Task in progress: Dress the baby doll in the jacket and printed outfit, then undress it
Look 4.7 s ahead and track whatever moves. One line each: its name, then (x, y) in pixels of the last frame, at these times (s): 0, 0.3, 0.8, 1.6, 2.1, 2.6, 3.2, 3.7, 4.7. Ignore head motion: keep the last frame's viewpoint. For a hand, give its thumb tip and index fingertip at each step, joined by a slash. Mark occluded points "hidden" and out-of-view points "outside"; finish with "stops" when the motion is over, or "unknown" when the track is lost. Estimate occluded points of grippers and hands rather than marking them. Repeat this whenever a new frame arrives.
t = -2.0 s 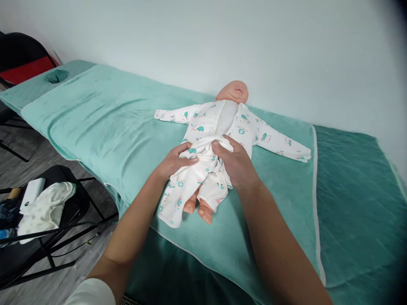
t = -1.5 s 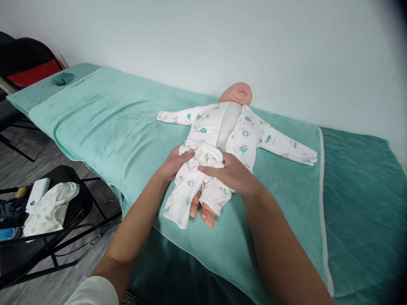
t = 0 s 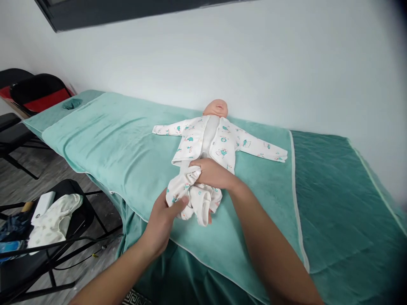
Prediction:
white printed baby pants: (193, 195) (192, 203) (186, 203) (182, 186) (185, 185) (190, 187) (190, 181) (195, 186) (195, 186)
white printed baby jacket: (223, 141) (223, 141) (223, 141) (223, 141) (223, 141) (223, 141) (223, 141) (226, 136) (242, 151)
left hand: (187, 194)/(188, 188) (184, 214)/(185, 212) (173, 207)/(174, 203) (171, 169)/(171, 167) (167, 184)/(168, 192) (179, 191)/(176, 199) (173, 175)/(171, 178) (195, 152)/(192, 147) (154, 142)/(154, 143)
right hand: (190, 178)/(190, 177) (195, 180)/(193, 182) (189, 192)/(196, 189) (189, 188)/(190, 184) (191, 178)/(192, 179) (191, 176)/(190, 175) (194, 172)/(189, 166) (211, 152)/(219, 151) (266, 175)/(275, 172)

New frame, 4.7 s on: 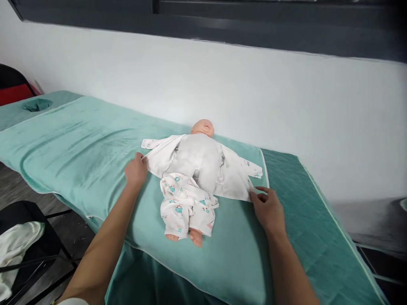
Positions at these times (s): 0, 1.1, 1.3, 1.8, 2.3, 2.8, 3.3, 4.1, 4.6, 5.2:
white printed baby pants: (187, 204) (187, 204) (188, 206) (188, 210) (188, 210) (187, 206) (189, 200) (190, 201) (191, 193) (190, 194)
left hand: (145, 158)/(143, 159) (171, 177)/(169, 179) (170, 181)/(168, 186) (173, 191)/(174, 192) (170, 195)/(173, 193) (172, 179)/(171, 182) (173, 173)/(172, 176) stops
right hand: (251, 192)/(257, 188) (217, 196)/(215, 197) (214, 201)/(214, 200) (210, 204)/(213, 201) (211, 206)/(215, 205) (213, 201)/(213, 201) (214, 188)/(213, 189) (220, 182)/(222, 189) (219, 163)/(221, 170) (216, 171)/(218, 171)

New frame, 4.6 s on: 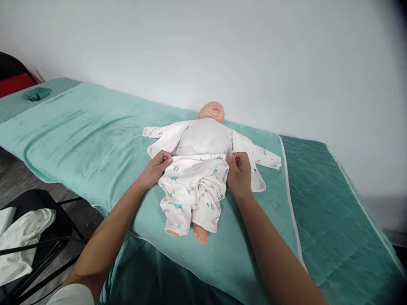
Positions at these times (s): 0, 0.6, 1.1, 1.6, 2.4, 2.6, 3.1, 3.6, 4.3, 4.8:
left hand: (174, 159)/(171, 162) (176, 160)/(172, 164) (175, 161)/(173, 165) (175, 161)/(172, 164) (175, 161)/(173, 164) (176, 161)/(173, 164) (175, 161)/(173, 164) (176, 161)/(173, 164) (180, 150)/(180, 152) (181, 137)/(180, 138)
right hand: (229, 152)/(230, 160) (225, 161)/(227, 161) (225, 160)/(227, 161) (230, 154)/(230, 154) stops

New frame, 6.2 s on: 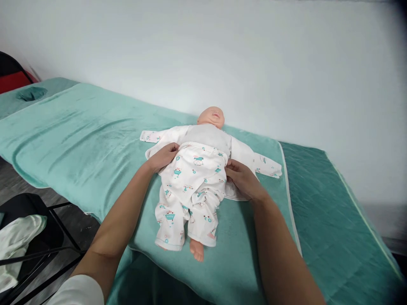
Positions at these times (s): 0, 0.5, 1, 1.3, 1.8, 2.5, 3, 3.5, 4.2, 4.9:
white printed baby pants: (193, 188) (193, 188) (194, 186) (197, 186) (194, 187) (194, 188) (193, 189) (200, 184) stops
left hand: (182, 153)/(181, 154) (177, 148)/(177, 149) (188, 151)/(191, 150) (186, 152)/(190, 150) (181, 147)/(185, 145) (186, 141)/(189, 139) (194, 139)/(188, 140) (195, 128)/(189, 131) (183, 141)/(184, 144) (184, 153)/(186, 149)

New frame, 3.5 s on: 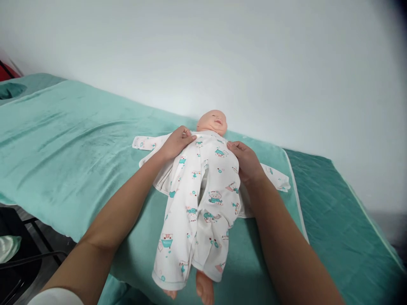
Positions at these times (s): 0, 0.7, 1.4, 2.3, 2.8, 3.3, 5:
white printed baby pants: (201, 202) (200, 200) (200, 200) (204, 199) (203, 199) (203, 199) (201, 193)
left hand: (195, 136)/(189, 138) (182, 150)/(183, 153) (183, 164)/(185, 160) (188, 165)/(190, 162) (189, 167)/(194, 163) (189, 161)/(193, 158) unknown
right hand: (227, 143)/(231, 150) (229, 169)/(228, 167) (224, 175)/(221, 164) (225, 172)/(226, 163) (222, 171)/(220, 160) (221, 171)/(218, 162) (226, 162)/(223, 165)

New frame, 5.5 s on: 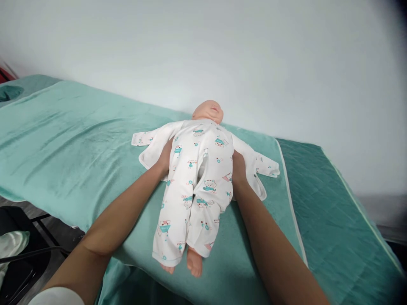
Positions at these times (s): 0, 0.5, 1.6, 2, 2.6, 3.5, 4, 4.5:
white printed baby pants: (198, 182) (197, 179) (194, 182) (197, 181) (195, 175) (191, 188) (193, 184) (190, 195)
right hand: (219, 153)/(220, 157) (222, 152)/(218, 150) (214, 133)/(218, 139) (216, 126)/(220, 133) (232, 157)/(225, 145) (177, 256)/(170, 259) (208, 246)/(203, 239) (210, 279)/(205, 280)

